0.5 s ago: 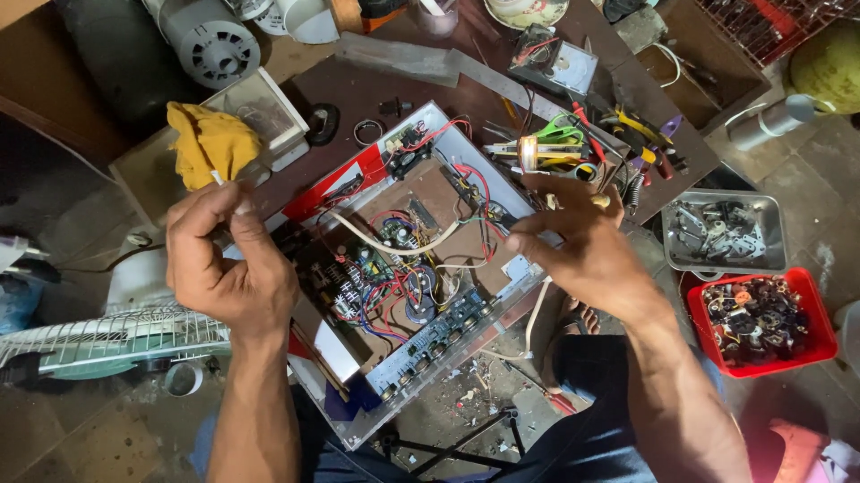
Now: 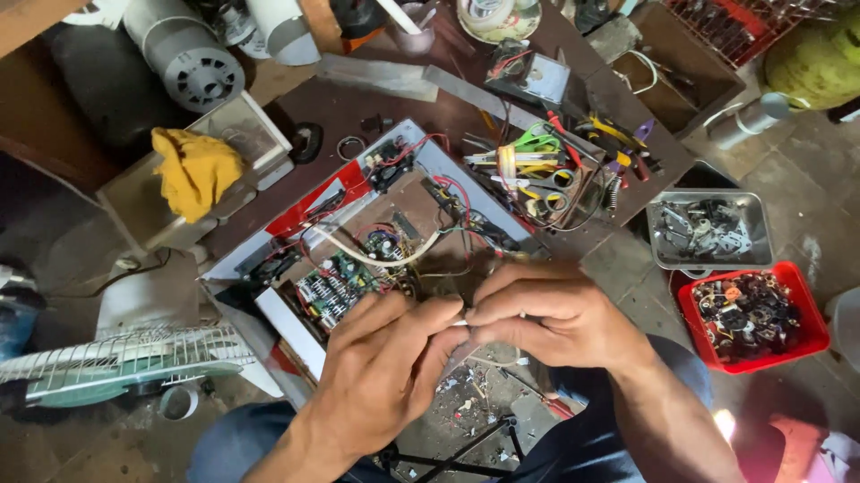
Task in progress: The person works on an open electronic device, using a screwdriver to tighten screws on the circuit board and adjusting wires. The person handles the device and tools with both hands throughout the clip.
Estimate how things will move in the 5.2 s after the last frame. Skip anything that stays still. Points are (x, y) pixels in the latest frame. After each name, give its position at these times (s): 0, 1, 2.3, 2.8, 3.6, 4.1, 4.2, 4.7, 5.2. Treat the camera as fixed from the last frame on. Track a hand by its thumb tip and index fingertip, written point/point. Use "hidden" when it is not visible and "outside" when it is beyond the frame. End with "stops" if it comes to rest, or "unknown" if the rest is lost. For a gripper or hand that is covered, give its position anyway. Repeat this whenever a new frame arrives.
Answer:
white cigarette: (460, 322) (552, 238) (563, 234) (560, 236) (560, 236) (556, 238) (556, 243) (562, 243) (555, 240)
left hand: (463, 334)/(454, 306) (395, 275)/(387, 256) (479, 268)/(476, 265) (478, 263)/(470, 263) (490, 266)/(473, 257) (487, 265)/(470, 260) (490, 265)/(473, 260) (491, 263)/(472, 254) (488, 261)/(470, 251)
right hand: (478, 338)/(469, 319) (571, 238)/(567, 237) (569, 241)/(566, 226) (568, 242)/(568, 222) (560, 240)/(569, 228) (558, 230)/(569, 225) (555, 226)/(565, 218) (540, 250)/(530, 243) (604, 200)/(600, 193)

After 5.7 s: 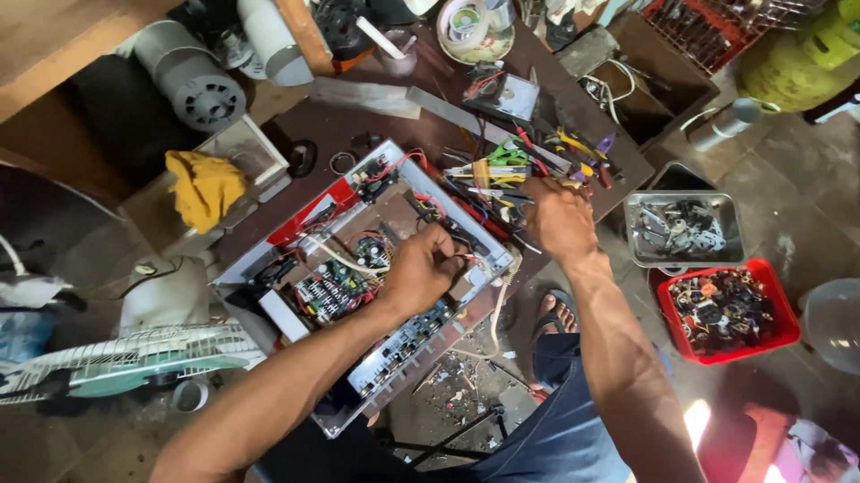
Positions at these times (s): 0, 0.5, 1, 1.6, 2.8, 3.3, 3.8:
small metal pliers: hidden (537, 206) (526, 291) (462, 271) (487, 268) stops
right hand: (530, 220)/(523, 207) (555, 228)/(557, 228) (557, 292)/(538, 293) (495, 274)/(502, 306) (530, 260)/(525, 279) (518, 266)/(518, 276) (532, 304)/(523, 300)

